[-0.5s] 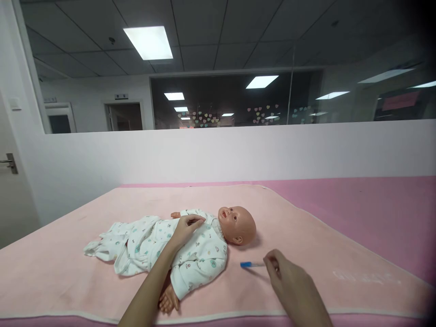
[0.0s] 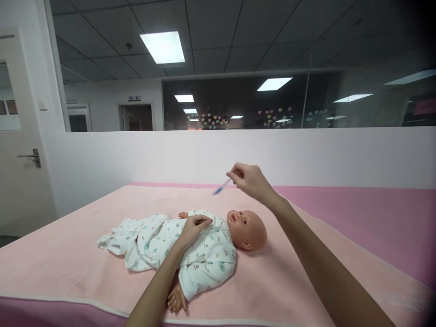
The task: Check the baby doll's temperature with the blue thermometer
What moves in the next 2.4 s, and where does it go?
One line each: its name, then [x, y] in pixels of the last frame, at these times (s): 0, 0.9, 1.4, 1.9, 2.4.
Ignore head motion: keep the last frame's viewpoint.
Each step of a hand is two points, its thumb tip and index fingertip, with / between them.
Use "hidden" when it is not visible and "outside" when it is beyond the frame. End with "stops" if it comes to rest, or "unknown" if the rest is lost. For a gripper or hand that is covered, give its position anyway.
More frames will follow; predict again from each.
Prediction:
thermometer with blue cap: [225, 183] [263, 266] [272, 274] stops
left hand: [211, 221]/[213, 222] [215, 226]/[219, 226] [213, 227]/[217, 228] [212, 224]/[216, 227] [212, 230]/[216, 222]
right hand: [235, 164]/[242, 172] [280, 262]/[282, 265] [225, 231]/[222, 232] [215, 230]/[210, 224] [218, 228]/[212, 224]

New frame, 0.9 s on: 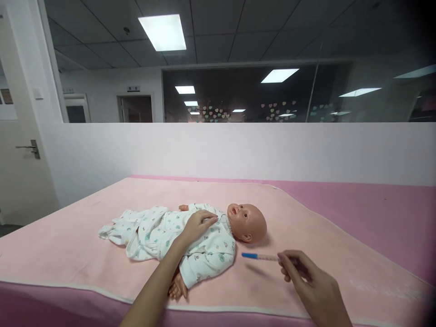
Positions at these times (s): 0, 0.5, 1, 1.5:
thermometer with blue cap: [264, 258] [273, 265] stops
right hand: [281, 254]/[282, 256] [226, 223]/[223, 224] [216, 222]/[211, 216] [219, 221]/[213, 217]

